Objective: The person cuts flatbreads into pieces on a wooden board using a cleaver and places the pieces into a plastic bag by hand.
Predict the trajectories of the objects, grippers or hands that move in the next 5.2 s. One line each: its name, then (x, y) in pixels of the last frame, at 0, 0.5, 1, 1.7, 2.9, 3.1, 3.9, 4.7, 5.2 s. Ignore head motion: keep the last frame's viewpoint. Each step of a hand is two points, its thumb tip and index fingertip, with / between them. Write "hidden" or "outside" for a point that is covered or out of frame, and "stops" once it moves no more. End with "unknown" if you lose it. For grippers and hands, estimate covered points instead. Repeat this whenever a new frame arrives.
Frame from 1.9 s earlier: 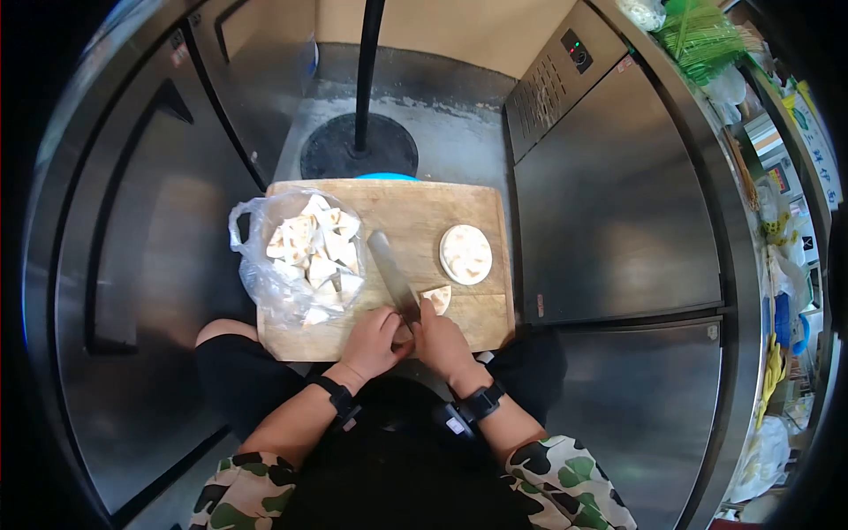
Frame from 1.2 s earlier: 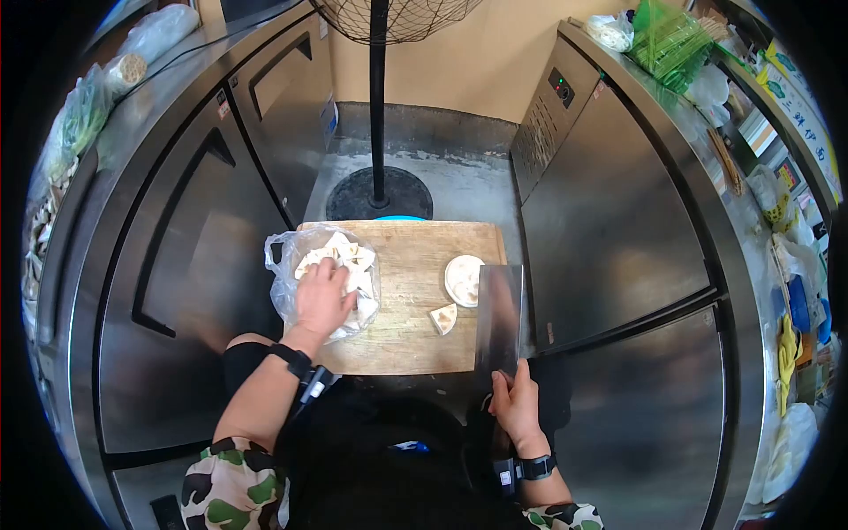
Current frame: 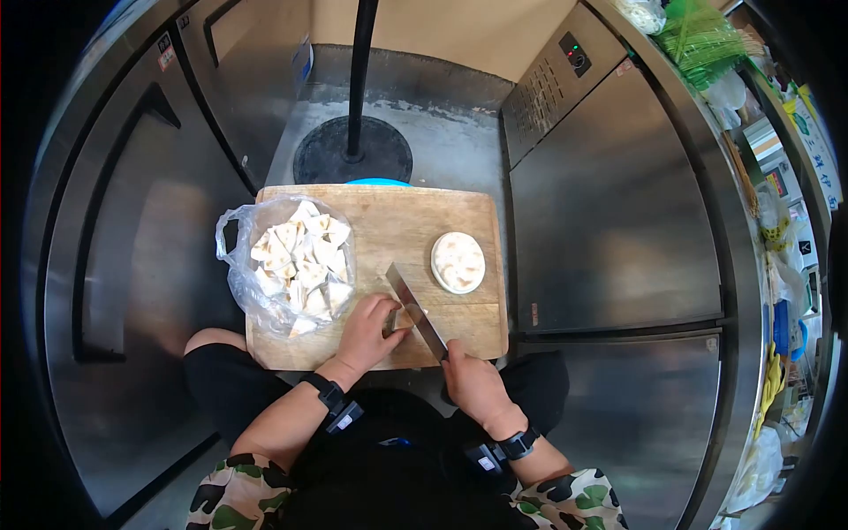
steel cleaver with wooden handle: (419, 315) (401, 288) (483, 310) (411, 310) (406, 305) (406, 305) (406, 305) (406, 305) (462, 307)
clear plastic bag of flatbread pieces: (292, 265) (292, 265) (292, 265) (295, 266) (250, 260) (259, 272) (303, 257) stops
round flatbread: (457, 261) (457, 261) (457, 261) (457, 261) hidden hidden (457, 261) (416, 332) (402, 309)
flatbread wedge: (400, 318) (408, 319) (424, 311) hidden hidden hidden hidden hidden hidden
left hand: (403, 331)/(395, 308) (405, 335)/(398, 313) (422, 326)/(422, 303) (268, 242)/(255, 224) (147, 234)/(164, 199) (127, 218)/(144, 181) (255, 306)/(251, 286) (399, 334)/(400, 317) (386, 326)/(383, 305)
right hand: (444, 365)/(453, 354) (421, 336)/(430, 324) (483, 363)/(496, 354) (414, 341)/(420, 333) (323, 178)/(321, 184) (314, 195)/(312, 202) (452, 288)/(483, 270) (432, 373)/(435, 351) (465, 374)/(467, 358)

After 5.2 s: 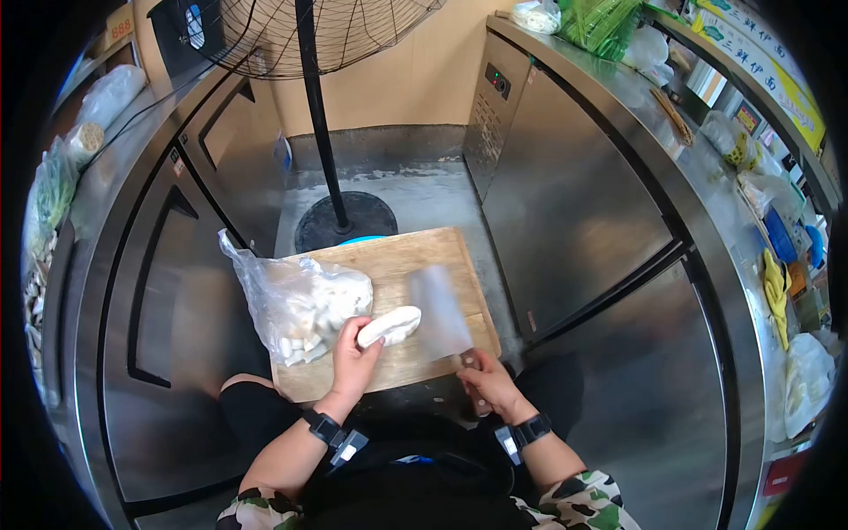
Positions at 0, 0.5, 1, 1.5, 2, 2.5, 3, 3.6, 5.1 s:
steel cleaver with wooden handle: (443, 318) (480, 294) (430, 326) (424, 319) (417, 309) (400, 282) (427, 311) (411, 326) (401, 331)
round flatbread: (390, 327) (409, 334) (420, 325) (420, 318) (422, 320) (421, 301) hidden hidden hidden
left hand: (380, 343)/(372, 325) (411, 365)/(396, 324) (418, 343)/(403, 310) (413, 324)/(404, 309) (412, 327)/(404, 307) (414, 328)/(409, 306) (402, 361)/(392, 330) (408, 350)/(395, 324) (397, 350)/(387, 332)
right hand: (457, 373)/(457, 360) (482, 344)/(481, 342) (456, 371)/(463, 362) (451, 366)/(458, 359) (438, 349)/(445, 341) (422, 324)/(427, 312) (447, 356)/(455, 348) (438, 372)/(445, 364) (430, 377)/(436, 369)

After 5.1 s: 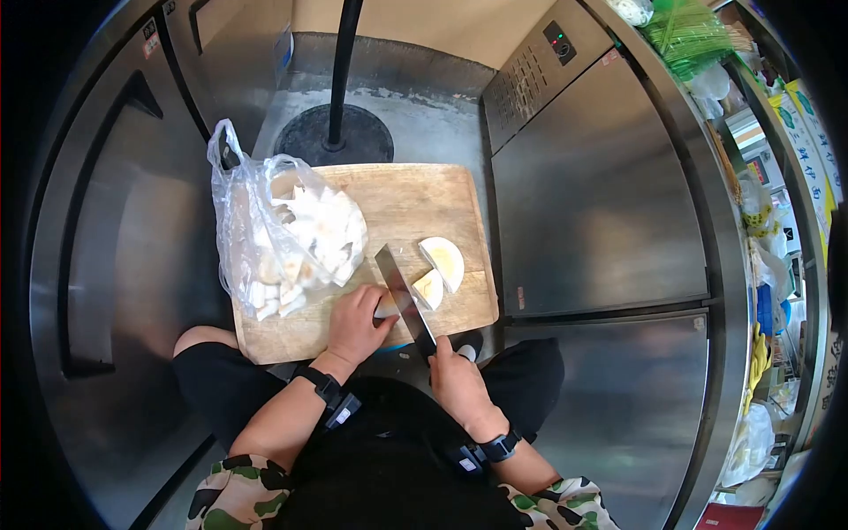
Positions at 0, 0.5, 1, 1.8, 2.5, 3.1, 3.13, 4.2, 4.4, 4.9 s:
steel cleaver with wooden handle: (405, 301) (393, 285) (455, 274) (424, 286) (393, 247) (513, 294) (515, 295) (512, 311) (528, 302) (498, 268)
half flatbread: (391, 306) (399, 303) (408, 298) hidden hidden (337, 302) stops
flatbread wedge: (429, 288) (429, 288) (429, 288) (411, 288) (415, 276) hidden hidden (379, 294) (379, 294) hidden
left hand: (393, 318)/(385, 296) (392, 317)/(386, 298) (418, 322)/(406, 288) (408, 306)/(401, 279) (407, 299)/(400, 281) (408, 300)/(421, 282) (409, 309)/(423, 291) (312, 354)/(321, 363) (419, 330)/(407, 320) (418, 288)/(432, 254)
right hand: (431, 361)/(440, 352) (412, 336)/(418, 324) (461, 336)/(473, 328) (455, 341)/(464, 331) (427, 301)/(430, 288) (506, 344)/(512, 338) (508, 338)/(511, 333) (505, 332)/(504, 327) (519, 337)/(517, 328) (500, 319)/(499, 312)

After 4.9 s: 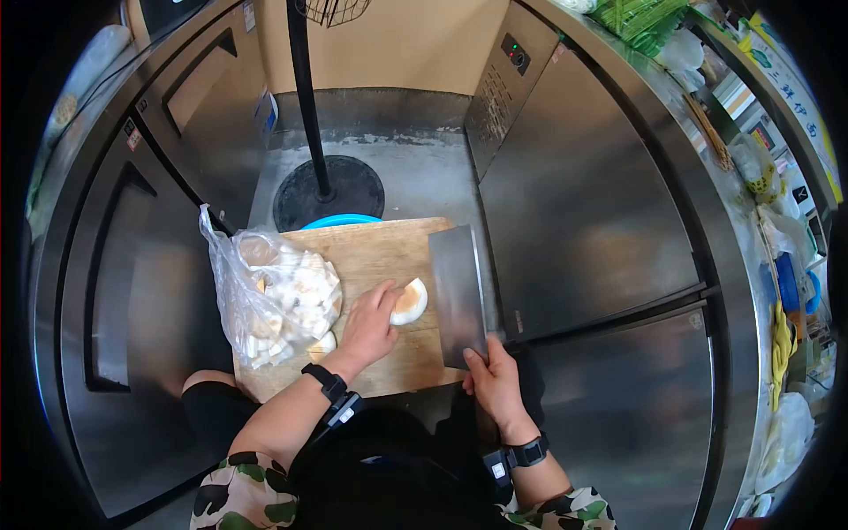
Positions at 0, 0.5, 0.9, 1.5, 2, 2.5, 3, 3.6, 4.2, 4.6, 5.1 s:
steel cleaver with wooden handle: (458, 301) (405, 295) (399, 295) (383, 259) (395, 307) (384, 308) (367, 266) (421, 281) (403, 281) (375, 237) (486, 282)
half flatbread: (409, 302) (403, 302) (403, 299) (399, 290) (377, 312) (372, 314) (371, 326) (370, 341) stops
left hand: (392, 328)/(399, 294) (390, 322)/(385, 294) (393, 319)/(384, 295) (394, 318)/(380, 295) (381, 323)/(369, 305) (379, 320)/(368, 305) (380, 323)/(370, 302) (400, 301)/(389, 275) (395, 297)/(386, 281) (393, 297)/(383, 279) (239, 347)/(226, 330)
right hand: (465, 351)/(465, 344) (434, 338)/(440, 337) (430, 345)/(433, 335) (404, 307)/(410, 291) (415, 355)/(424, 345) (409, 359)/(415, 348) (393, 320)/(399, 306) (444, 333)/(453, 320) (437, 332)/(434, 314) (398, 288)/(400, 272) (475, 308)/(473, 298)

